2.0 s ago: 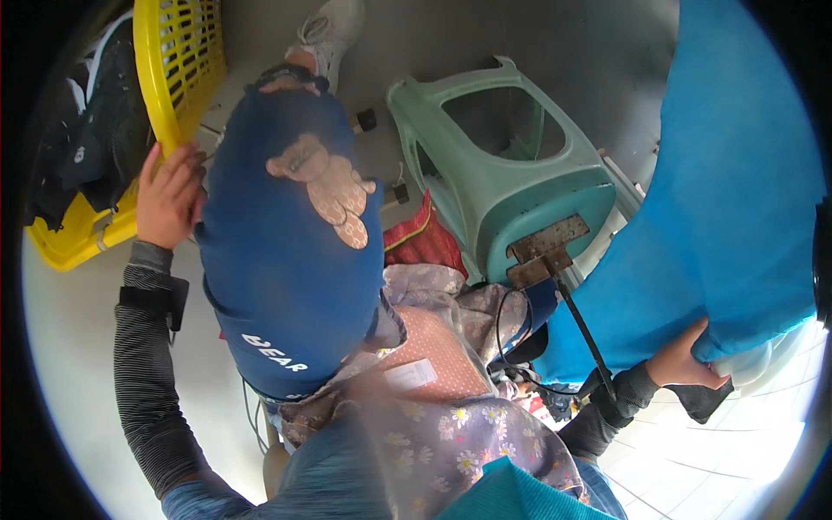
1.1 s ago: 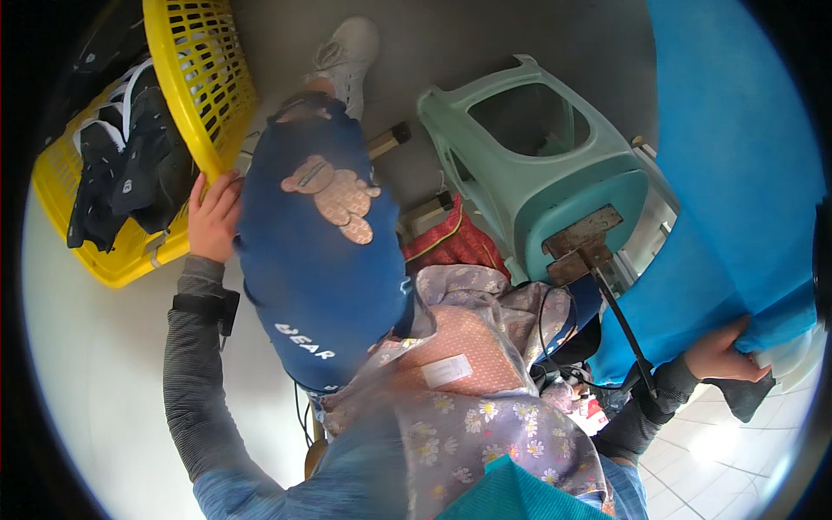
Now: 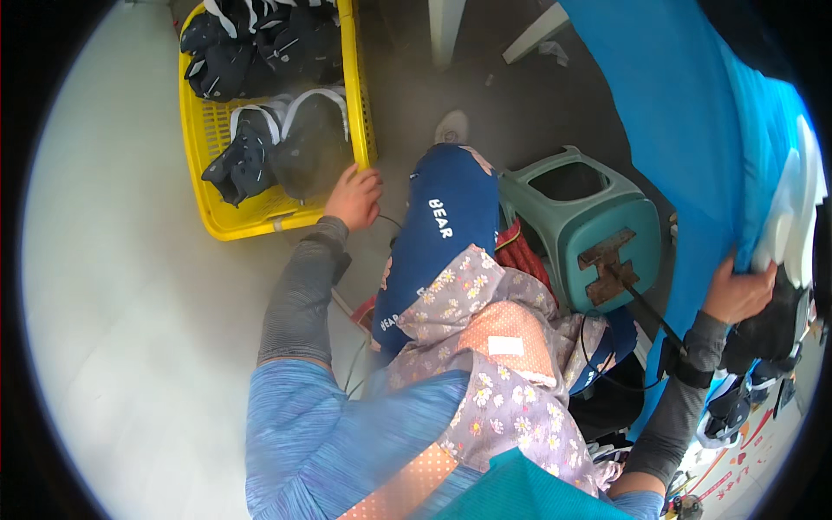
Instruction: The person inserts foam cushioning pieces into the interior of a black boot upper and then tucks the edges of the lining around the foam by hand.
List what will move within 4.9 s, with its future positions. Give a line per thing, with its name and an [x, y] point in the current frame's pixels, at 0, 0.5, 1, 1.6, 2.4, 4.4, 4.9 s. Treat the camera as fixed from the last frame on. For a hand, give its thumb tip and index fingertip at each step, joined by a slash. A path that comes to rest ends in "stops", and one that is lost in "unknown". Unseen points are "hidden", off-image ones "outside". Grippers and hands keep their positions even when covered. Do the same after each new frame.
yellow plastic basket of boot uppers: [276, 110] [275, 92] [270, 92] [272, 85] [294, 83] [276, 75] [276, 75]
small stack of white foam pieces: [783, 221] [783, 221] [783, 221] [783, 221] [783, 221] [810, 217] [800, 201]
left hand: [376, 205]/[380, 192] [372, 153]/[354, 130] [369, 121]/[352, 119] [377, 112]/[360, 117] [482, 147]/[465, 141] [775, 222]/[796, 179] [769, 233]/[792, 193]
right hand: [740, 245]/[774, 256] [739, 242]/[774, 250] [740, 245]/[774, 258] [733, 249]/[770, 253] [720, 241]/[767, 240] [793, 264]/[815, 256] [788, 228]/[801, 224]

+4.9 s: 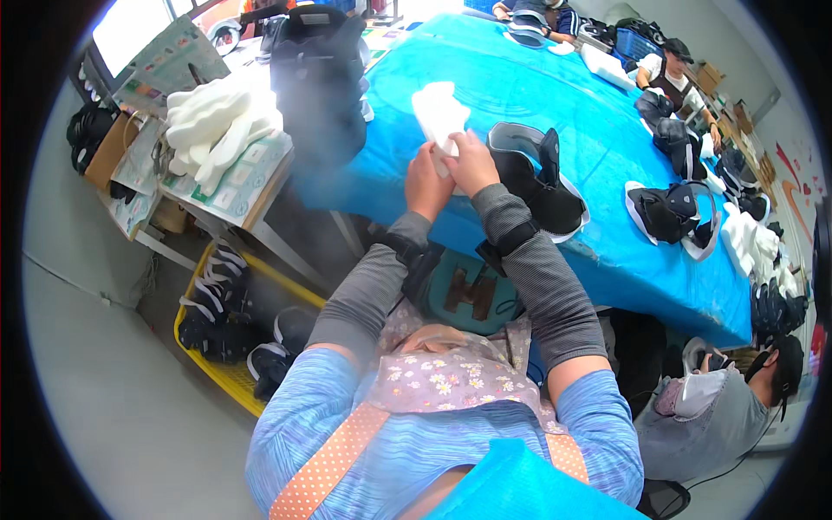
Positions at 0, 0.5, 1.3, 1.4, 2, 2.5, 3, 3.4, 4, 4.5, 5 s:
black boot upper: [538, 182] [538, 182] [538, 182] [538, 182] [538, 182] [538, 182] [538, 182] [538, 182] [525, 182] [509, 222] [520, 225]
long white foam strip: [442, 114] [507, 78] [484, 207] [463, 214] [460, 294] [479, 275] [476, 279] [506, 239] [572, 241] [494, 144] [536, 179]
curved white foam piece: hidden [448, 90] [455, 121] stops
small stack of white foam pieces: [441, 135] [457, 150] [387, 123] stops
left hand: [456, 169]/[433, 144] [461, 169]/[439, 145] [465, 209]/[421, 132] [452, 202]/[407, 138] [461, 207]/[477, 202] [483, 225]/[505, 225] [485, 230]/[503, 237] [483, 241]/[480, 215] [502, 136]/[489, 133] [485, 198]/[465, 177] [481, 205]/[470, 180]
right hand: [448, 154]/[452, 138] [531, 131]/[536, 127] [562, 246]/[552, 228] [536, 259]/[525, 242] [511, 265]/[510, 245] [516, 253]/[519, 238] [513, 252]/[515, 233] [536, 238]/[539, 224] [593, 264]/[596, 246] [534, 170]/[534, 149] [556, 192]/[562, 173]

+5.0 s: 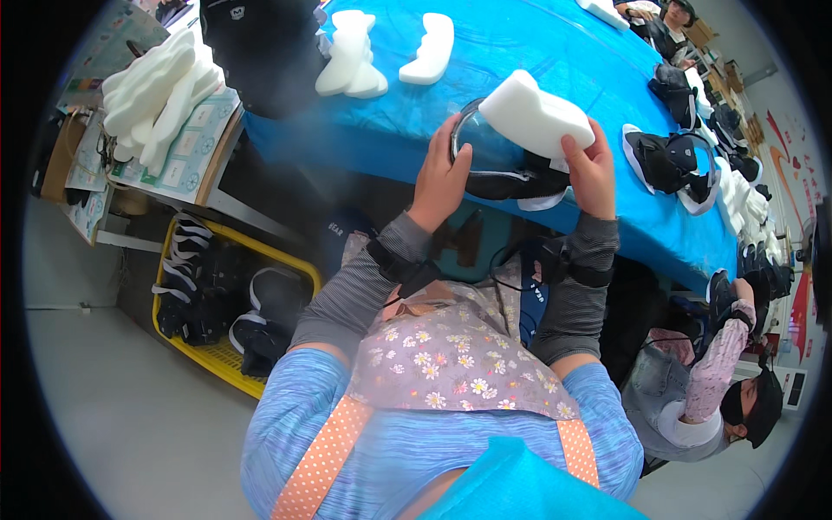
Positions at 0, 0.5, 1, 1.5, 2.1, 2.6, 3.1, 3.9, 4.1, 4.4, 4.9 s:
black boot upper: [510, 166] [507, 158] [509, 157] [506, 153] [512, 150] [515, 151] [515, 151] [518, 157] [517, 156] [517, 152] [502, 158]
long white foam strip: [533, 117] [512, 149] [499, 152] [489, 146] [482, 148] [482, 158] [483, 152] [494, 148] [489, 146] [490, 140] [481, 131]
left hand: [468, 147]/[452, 117] [468, 161]/[456, 118] [464, 162]/[457, 119] [466, 157]/[443, 113] [464, 130]/[468, 109] [478, 144]/[495, 115] [478, 135]/[494, 114] [499, 135]/[516, 117] [500, 132]/[516, 114] [508, 126]/[519, 104] [500, 106]/[508, 84]
right hand: [560, 135]/[564, 112] [534, 169]/[544, 143] [523, 173]/[531, 146] [512, 167]/[519, 135] [504, 172]/[507, 139] [497, 176]/[506, 147] [495, 170]/[505, 142] [496, 164]/[502, 149] [498, 162]/[500, 149] [498, 156]/[501, 137] [498, 147]/[499, 130]

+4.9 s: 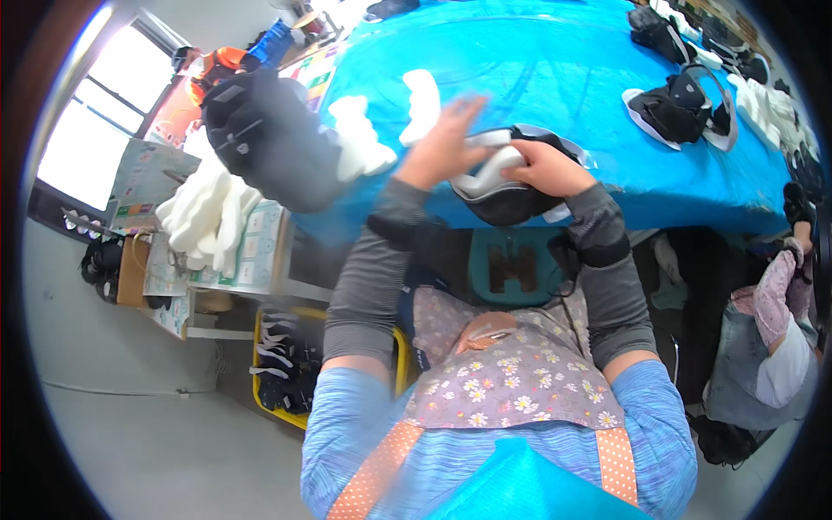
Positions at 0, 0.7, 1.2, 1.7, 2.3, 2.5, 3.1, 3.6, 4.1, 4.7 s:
black boot upper: [520, 179] [524, 180] [525, 180] [530, 178] [532, 180] [535, 179] [533, 179] [518, 182] [546, 174] [543, 167]
long white foam strip: [486, 164] [485, 158] [487, 155] [493, 151] [486, 151] [489, 149] [482, 160] [460, 191] [477, 203] [469, 214]
left hand: [489, 136]/[488, 113] [456, 186]/[470, 176] [492, 195]/[484, 165] [503, 190]/[496, 154] [516, 181]/[512, 163] [529, 190]/[528, 164] [512, 202]/[514, 180] [480, 230]/[489, 214] [489, 249]/[497, 215] [455, 215]/[441, 185]
right hand: [505, 173]/[503, 156] [511, 173]/[500, 158] [509, 166]/[505, 157] [514, 167]/[506, 154] [519, 170]/[503, 166] [523, 157]/[507, 151] [598, 144]/[597, 133] [573, 157]/[565, 158] [611, 167]/[587, 159] [638, 180]/[623, 170]

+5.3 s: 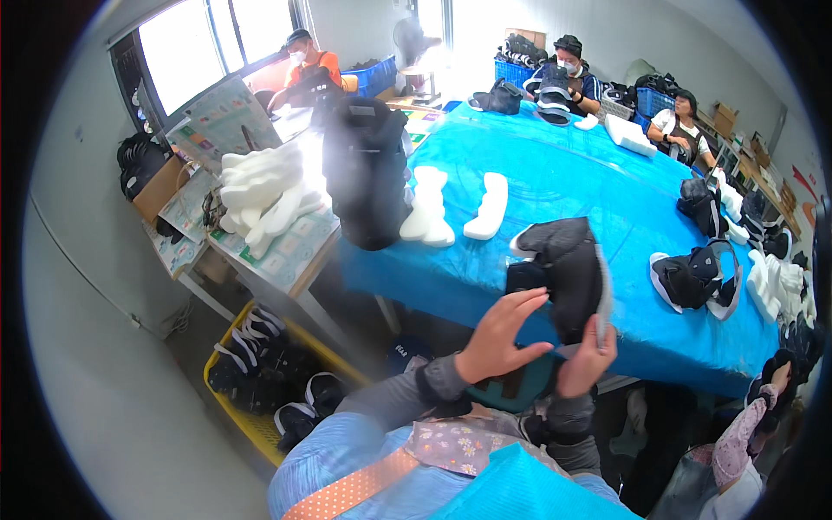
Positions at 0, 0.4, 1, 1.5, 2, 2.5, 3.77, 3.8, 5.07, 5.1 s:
black boot upper: [566, 276] [553, 294] [562, 332] [570, 339] [576, 348] [567, 353] [529, 391] [529, 393] [508, 339] [506, 336]
long white foam strip: [517, 243] [492, 251] [531, 367] [548, 359] [550, 339] [552, 319] [518, 368] [518, 369] hidden hidden
left hand: [542, 336]/[536, 289] [506, 278]/[504, 273] [417, 293]/[444, 313] [495, 276]/[498, 289] [510, 336]/[518, 295] [486, 321]/[489, 335] [499, 365]/[503, 372] [500, 362]/[506, 368] [500, 348]/[506, 308] [498, 348]/[503, 315]
right hand: [594, 319]/[587, 319] [601, 322]/[589, 314] [665, 364]/[665, 350] [672, 364]/[667, 351] [674, 353]/[664, 334] [647, 352]/[638, 343] [519, 408]/[525, 376] [518, 411]/[522, 379] [518, 358]/[520, 344] [517, 357]/[520, 344]

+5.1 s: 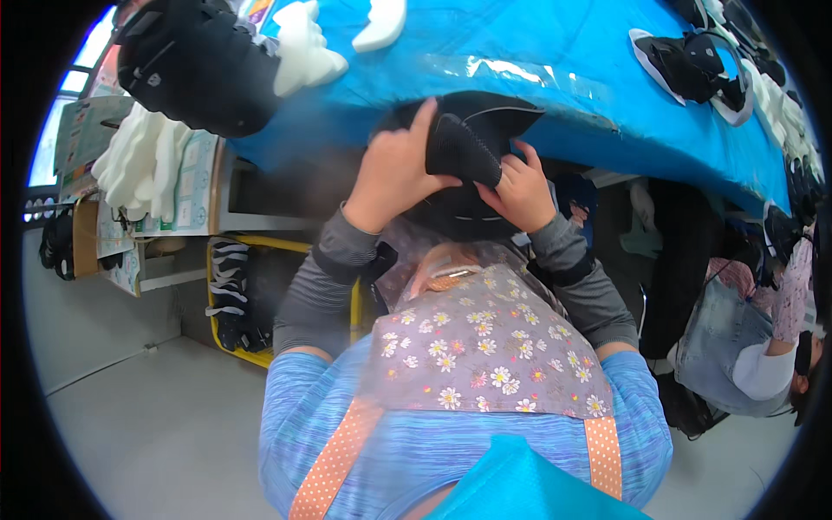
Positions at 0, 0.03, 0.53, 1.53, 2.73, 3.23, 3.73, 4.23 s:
black boot upper: [462, 162] [459, 159] [464, 159] [474, 164] [467, 171] [469, 179] [474, 181] [466, 182]
left hand: [454, 180]/[442, 124] [452, 180]/[443, 135] [466, 140]/[452, 149] [480, 153]/[464, 160] [461, 155]/[458, 158] [462, 154]/[462, 171] [451, 156]/[461, 169] [419, 163]/[441, 172]
right hand: [485, 181]/[481, 163] [484, 180]/[481, 163] [471, 163]/[484, 173] [486, 156]/[494, 172] [470, 150]/[476, 168] [504, 222]/[516, 237] [501, 185]/[482, 180] [499, 193]/[485, 183]

